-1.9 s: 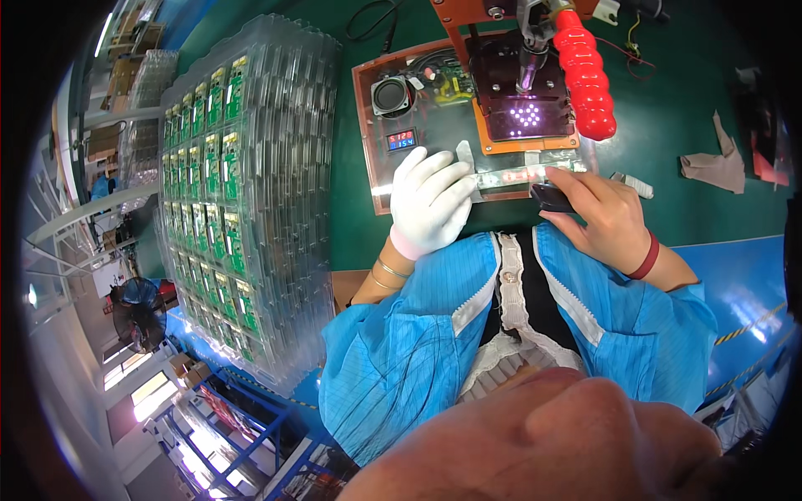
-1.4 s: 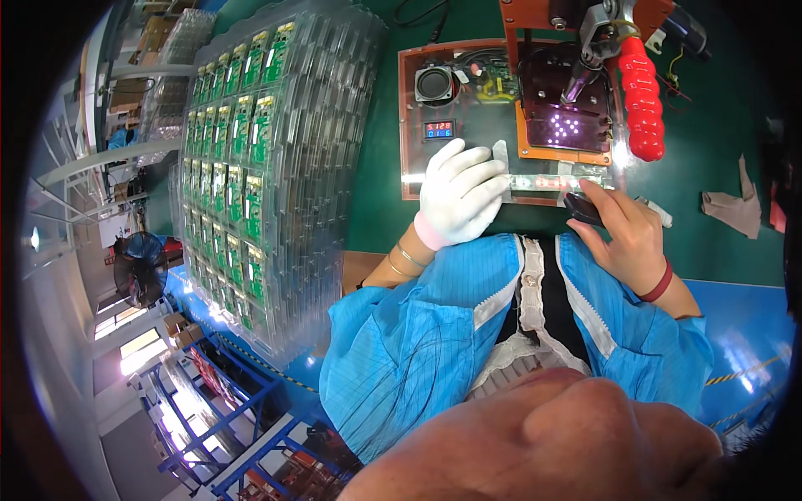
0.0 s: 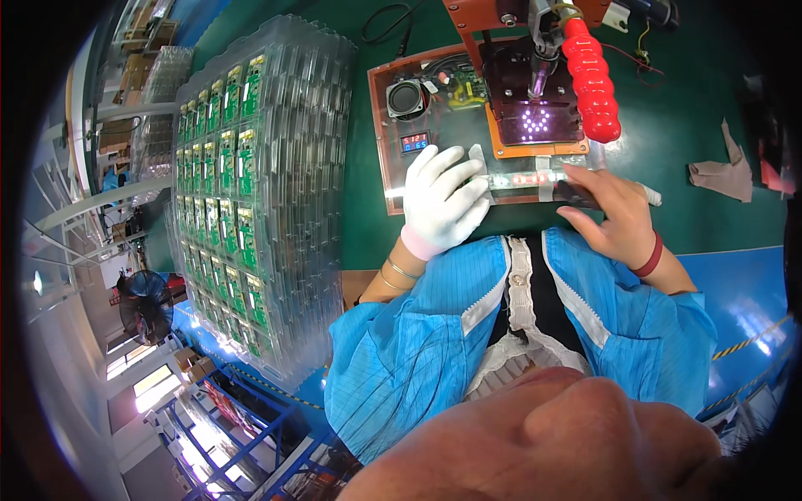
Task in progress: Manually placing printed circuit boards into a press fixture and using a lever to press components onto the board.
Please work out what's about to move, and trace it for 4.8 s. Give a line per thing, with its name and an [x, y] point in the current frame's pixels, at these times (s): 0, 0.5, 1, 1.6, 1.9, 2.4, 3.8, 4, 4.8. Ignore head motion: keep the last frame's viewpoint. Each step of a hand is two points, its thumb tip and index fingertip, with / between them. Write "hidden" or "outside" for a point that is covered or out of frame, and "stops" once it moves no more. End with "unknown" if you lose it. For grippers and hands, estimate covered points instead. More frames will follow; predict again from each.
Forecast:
black remote control: [574, 194] [592, 177] [619, 171] [619, 170] [597, 179] [596, 184] [637, 168] [647, 165] [614, 184]
left hand: [484, 197]/[487, 182] [484, 196]/[485, 180] [467, 194]/[471, 180] [459, 193]/[461, 179] [458, 195]/[460, 179] [460, 194]/[465, 180] [456, 193]/[464, 179] [451, 191]/[460, 178] [418, 187]/[419, 172]
right hand: [564, 214]/[568, 171] [619, 151]/[572, 134] [628, 144]/[598, 169] [631, 142]/[609, 178] [606, 145]/[574, 155] [600, 170]/[568, 151] [649, 158]/[616, 138] [632, 173]/[620, 144] [597, 197]/[596, 165]

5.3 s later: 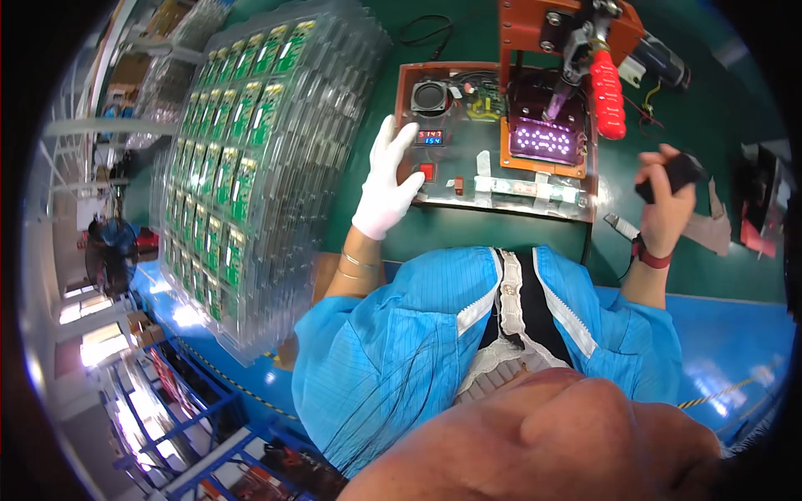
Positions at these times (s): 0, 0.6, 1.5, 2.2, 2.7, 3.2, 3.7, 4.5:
black remote control: [669, 177] [671, 68] hidden outside [334, 159] [301, 140] [292, 112] [344, 18]
red-handled press lever: [606, 93] [608, 7] outside outside stops
green circuit board: [545, 139] [545, 139] [451, 202] [235, 297] [235, 297] hidden hidden hidden
clear tray of circuit boards: [232, 157] [232, 157] [232, 157] [232, 157] [237, 151] [235, 137] [227, 131] [237, 71]
left hand: [416, 173]/[407, 133] [487, 159]/[489, 125] [418, 201]/[443, 200] [203, 306]/[199, 297] [201, 292]/[190, 291] [192, 294]/[180, 286] [184, 276]/[172, 261] [163, 178]/[149, 164]

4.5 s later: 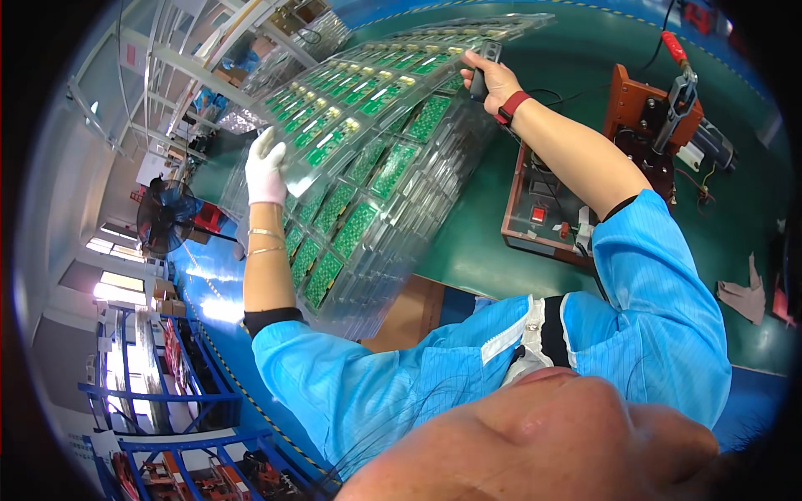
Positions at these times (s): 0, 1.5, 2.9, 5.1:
black remote control: [484, 71] [707, 276] [712, 311] [705, 301]
clear tray of circuit boards: [363, 90] [561, 29] [564, 45] [553, 48]
left hand: [278, 146]/[268, 128] [501, 22]/[501, 16] [544, 89]/[541, 92] [528, 96]/[538, 94]
right hand: [465, 53]/[467, 59] [685, 279]/[686, 244] [716, 298]/[715, 290] [710, 285]/[707, 277]

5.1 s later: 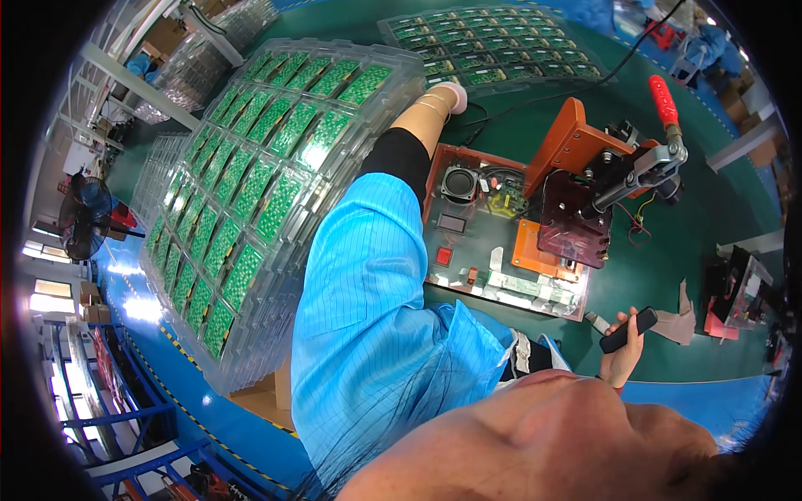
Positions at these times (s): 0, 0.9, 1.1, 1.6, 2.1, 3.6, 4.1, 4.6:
black remote control: [628, 331] [625, 326] [624, 327] [629, 328] [626, 303] [635, 277] [641, 285] [633, 289]
clear tray of circuit boards: [491, 48] [508, 52] [508, 51] [511, 74] stops
green circuit board: [198, 304] [198, 304] [198, 304] [198, 304] hidden [205, 298] [186, 261] [343, 215]
left hand: [452, 97]/[464, 94] [457, 108]/[469, 108] [463, 110]/[474, 110] [464, 99]/[472, 99] [435, 139]/[464, 124] [202, 306]/[188, 273] [188, 279]/[176, 257] [334, 252]/[317, 255]
right hand: [634, 317]/[632, 306] [631, 313]/[628, 303] [630, 316]/[628, 305] [634, 315]/[633, 304] [630, 295]/[627, 278] [641, 262]/[635, 249] [645, 272]/[641, 258] [638, 280]/[635, 265]

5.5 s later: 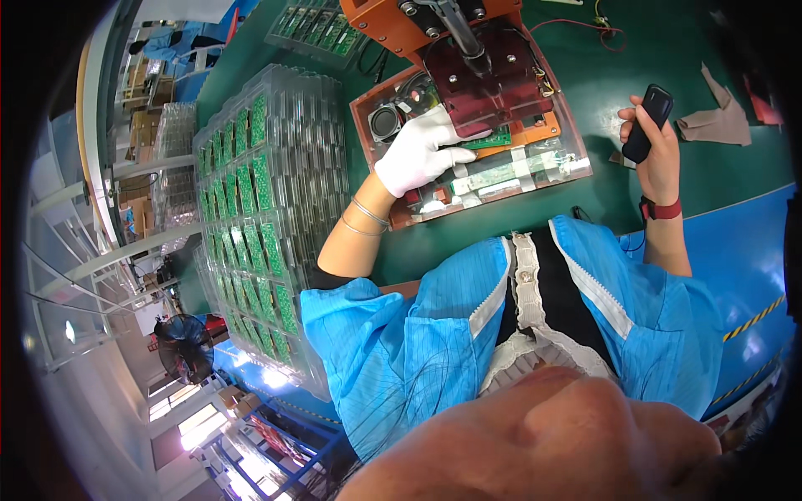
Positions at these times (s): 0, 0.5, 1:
green circuit board: [486, 139] [523, 128] [525, 129]
left hand: [473, 161]/[486, 129] [509, 145]/[516, 116] [500, 171]/[503, 131]

